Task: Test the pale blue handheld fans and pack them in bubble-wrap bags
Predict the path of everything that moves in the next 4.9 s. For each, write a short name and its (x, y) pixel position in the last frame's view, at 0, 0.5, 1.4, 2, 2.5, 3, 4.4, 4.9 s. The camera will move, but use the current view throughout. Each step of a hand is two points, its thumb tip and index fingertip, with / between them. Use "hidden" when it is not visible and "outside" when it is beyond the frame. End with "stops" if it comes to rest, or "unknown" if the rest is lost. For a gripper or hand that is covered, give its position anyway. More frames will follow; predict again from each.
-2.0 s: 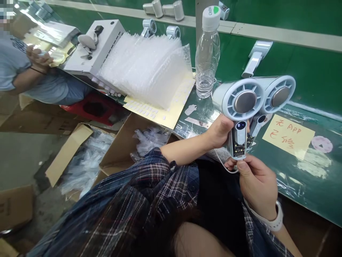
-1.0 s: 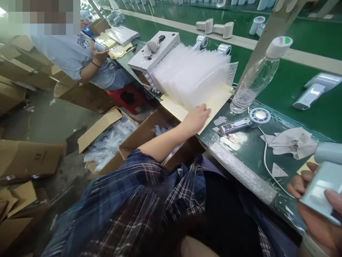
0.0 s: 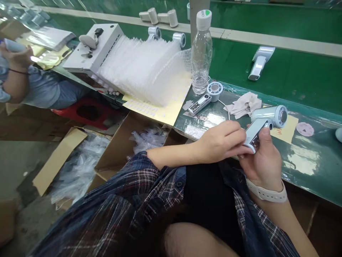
pale blue handheld fan: (263, 126) (255, 128) (262, 138) (239, 134) (261, 137) (179, 141) hidden hidden
pale blue handheld fan: (206, 98) (206, 98) (206, 98) (206, 98) (206, 98) (206, 98) (248, 91) (245, 83)
pale blue handheld fan: (261, 62) (261, 62) (261, 62) (261, 62) (261, 62) (261, 62) (275, 81) (275, 66)
clear bubble-wrap bag: hidden hidden (209, 96) (211, 111) (264, 97) (168, 132) hidden hidden
white charging cable: (228, 112) (228, 112) (228, 112) (228, 112) (228, 112) (228, 112) (228, 112) (234, 132)
left hand: (256, 152)/(242, 144) (153, 97)/(161, 98) (221, 117)/(219, 120) (227, 114)/(230, 112) (244, 135)/(263, 126) (148, 110)/(144, 83) (251, 76)/(261, 97) (229, 74)/(247, 99)
right hand: (266, 125)/(246, 130) (251, 133)/(245, 128) (252, 153)/(252, 145) (237, 146)/(242, 133) (274, 135)/(251, 143) (266, 144)/(289, 118) (268, 132)/(270, 129) (243, 133)/(242, 136)

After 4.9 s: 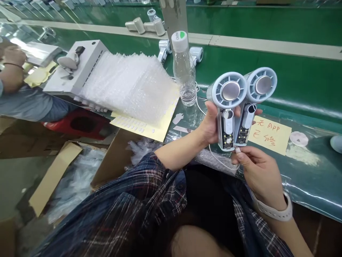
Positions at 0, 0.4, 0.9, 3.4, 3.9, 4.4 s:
pale blue handheld fan: (228, 109) (222, 114) (221, 117) (219, 110) (242, 119) (261, 127)
pale blue handheld fan: (253, 102) (245, 100) (241, 102) (237, 105) (312, 146) (302, 149)
white charging cable: (219, 161) (219, 163) (217, 161) (213, 161) (227, 153) (227, 153)
left hand: (209, 103)/(235, 119) (199, 115)/(235, 125) (199, 117)/(235, 127) (204, 102)/(232, 118) unknown
right hand: (234, 151)/(234, 152) (240, 149)/(236, 157) (239, 148)/(234, 155) (225, 157)/(220, 158) (266, 158)/(277, 147) (270, 162)/(271, 146)

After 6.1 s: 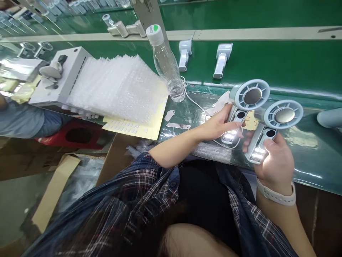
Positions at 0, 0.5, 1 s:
pale blue handheld fan: (243, 111) (247, 113) (252, 117)
pale blue handheld fan: (274, 128) (273, 132) (293, 128)
right hand: (260, 137)/(257, 130) (287, 133)/(257, 131) (291, 138)/(267, 131)

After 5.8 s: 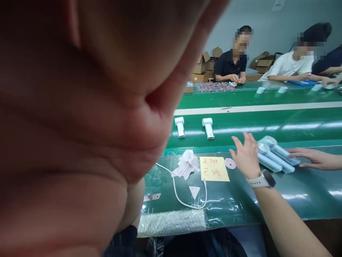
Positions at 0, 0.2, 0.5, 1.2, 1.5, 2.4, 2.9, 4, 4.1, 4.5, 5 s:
pale blue handheld fan: (180, 127) (180, 127) (176, 123) (120, 198) (104, 203) (123, 191) (169, 189) (180, 181) stops
pale blue handheld fan: (208, 128) (209, 124) (190, 122) (177, 162) (169, 165) (167, 169) (202, 161) (213, 176) (214, 177) (215, 178) (212, 180)
white charging cable: (178, 198) (178, 198) (178, 198) (188, 206) (178, 217) (184, 218) (166, 166) stops
right hand: (232, 148)/(231, 138) (206, 137)/(207, 133) (181, 134)/(188, 130) (203, 185)/(206, 187) (183, 204)/(186, 204) (188, 191)/(189, 202) (202, 187)/(204, 169) (215, 187)/(210, 179) (216, 187)/(210, 181) (216, 186)/(212, 180) (213, 186)/(209, 179)

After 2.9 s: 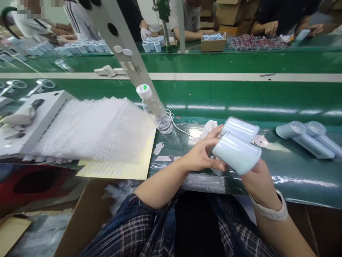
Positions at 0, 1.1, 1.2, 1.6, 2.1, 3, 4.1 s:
pale blue handheld fan: (235, 151) (253, 145) (253, 146) (255, 144) (250, 146) hidden (253, 149)
pale blue handheld fan: (242, 132) (262, 150) (264, 151) (261, 153) (257, 154) (257, 153) (262, 157)
left hand: (226, 164)/(226, 146) (232, 163)/(228, 143) (232, 163)/(228, 144) (231, 153)/(224, 142) (233, 156)/(225, 142) unknown
right hand: (231, 159)/(233, 143) (252, 162)/(243, 153) (254, 162)/(244, 154) (252, 161)/(243, 154) (249, 160)/(241, 153) (253, 155)/(243, 150) (265, 159)/(248, 154)

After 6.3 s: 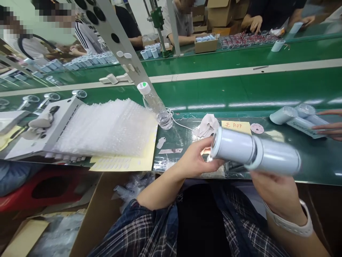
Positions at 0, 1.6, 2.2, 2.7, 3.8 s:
pale blue handheld fan: (232, 148) (224, 146) (222, 159) (224, 162) (225, 161)
pale blue handheld fan: (273, 158) (237, 142) (243, 149) stops
left hand: (228, 168)/(228, 149) (239, 148)/(223, 120) (240, 165)/(226, 119) (244, 177)/(230, 122) (244, 169)/(231, 122)
right hand: (247, 166)/(249, 145) (236, 160)/(232, 133) (245, 162)/(222, 169) (243, 168)/(219, 167) (244, 166)/(224, 169)

